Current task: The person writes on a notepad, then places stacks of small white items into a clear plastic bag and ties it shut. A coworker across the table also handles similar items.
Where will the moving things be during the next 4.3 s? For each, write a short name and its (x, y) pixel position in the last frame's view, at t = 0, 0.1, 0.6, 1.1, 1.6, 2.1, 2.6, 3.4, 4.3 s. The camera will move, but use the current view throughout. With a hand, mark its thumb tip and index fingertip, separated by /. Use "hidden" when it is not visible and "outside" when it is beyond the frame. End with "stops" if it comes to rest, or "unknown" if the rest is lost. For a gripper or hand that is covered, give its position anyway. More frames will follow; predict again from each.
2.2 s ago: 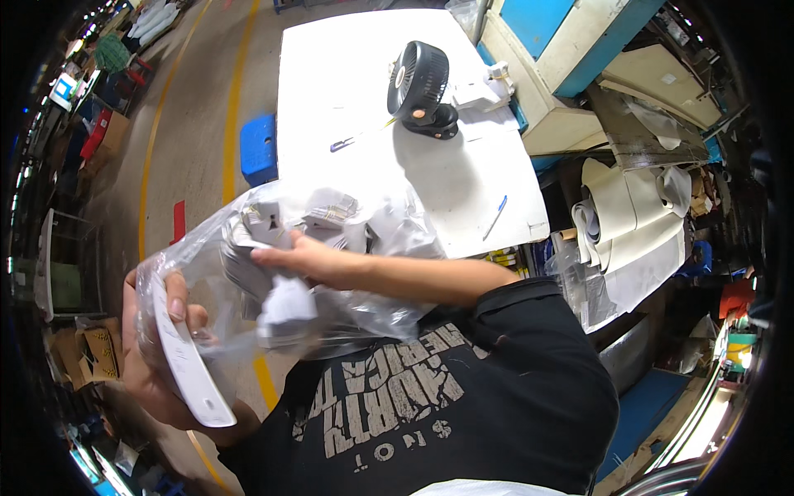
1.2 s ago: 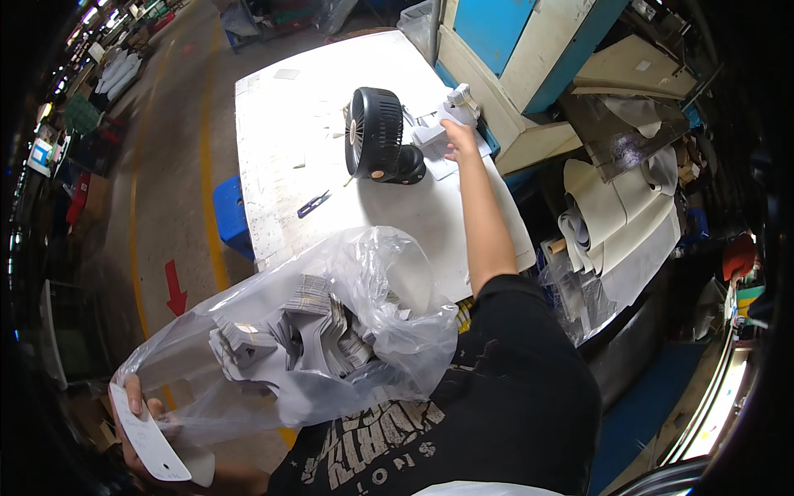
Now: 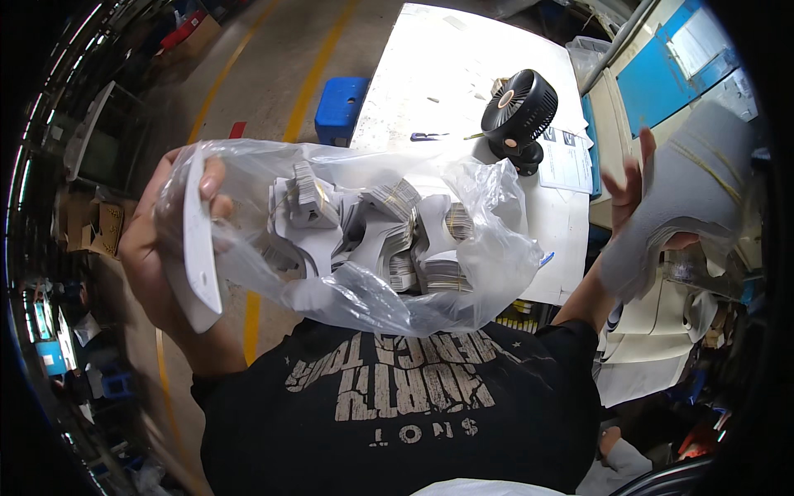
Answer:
clear plastic bag: (366, 236) (347, 245) (333, 264) (389, 263) (376, 247) (356, 251) (378, 220) (360, 217) (355, 216)
white tag with handwriting: (198, 236) (209, 241) (210, 246) (364, 198) (242, 219) (255, 257) (315, 245) (288, 263) (292, 271)
blank white tag: (192, 298) (195, 304) (196, 309) (291, 291) (276, 276) (308, 272) hidden hidden hidden
blue and white pen: (545, 260) (545, 260) (545, 260) (545, 260) (548, 238) (511, 245) (438, 327) (403, 306) (417, 309)
rubber-banded stack of white pieces: (682, 192) (644, 178) (349, 224) (323, 287) (324, 275) (302, 289) (340, 252) (329, 238) (323, 242)
rubber-banded stack of white pieces: (308, 217) (292, 229) (264, 232) hidden hidden hidden hidden hidden hidden
left hand: (168, 196)/(200, 156) (166, 202)/(197, 157) (160, 211)/(188, 168) (284, 200)/(273, 152) (229, 202)/(278, 179) (232, 224)/(246, 198) (276, 202)/(278, 180) (253, 225)/(261, 236) (249, 233)/(258, 241)
right hand: (691, 230)/(668, 135) (668, 232)/(633, 130) (405, 197)/(350, 153) (549, 183)/(551, 186) (543, 233)/(543, 234) (554, 216)/(481, 184) (348, 343)/(344, 339) (323, 271)/(337, 281) (359, 268)/(352, 285)

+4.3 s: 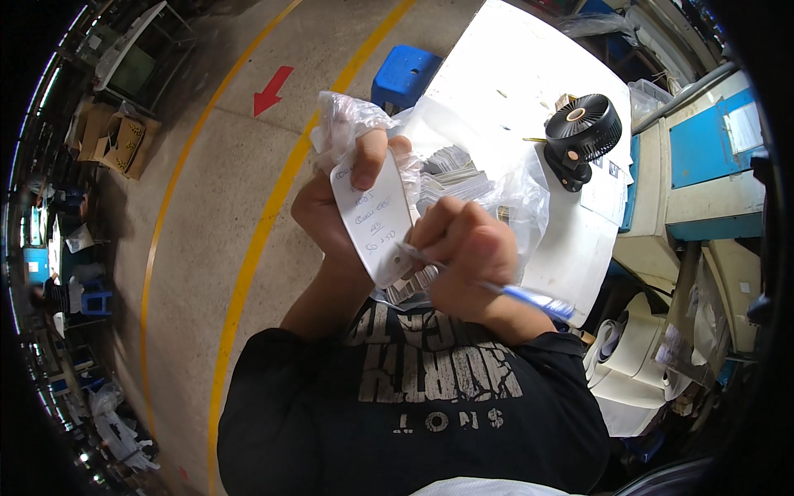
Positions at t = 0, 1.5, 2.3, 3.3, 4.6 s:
clear plastic bag: (465, 180) (419, 186) (400, 212) (240, 199) (354, 224)
blank white tag: hidden (267, 158) (174, 204) (136, 278) hidden
blue and white pen: (502, 289) (367, 282) (628, 325) (111, 105) (351, 213)
rubber-banded stack of white pieces: (453, 192) (407, 215) (352, 225) hidden hidden
rubber-banded stack of white pieces: hidden (364, 165) (295, 176) hidden hidden
left hand: (337, 162)/(347, 174) (227, 66)/(283, 41) (151, 114)/(203, 71) (127, 234)/(144, 214) (323, 250)/(321, 243)
right hand: (489, 230)/(444, 248) (393, 265)/(381, 248) (602, 341)/(587, 292) (281, 55)/(282, 75) (357, 226)/(358, 223)

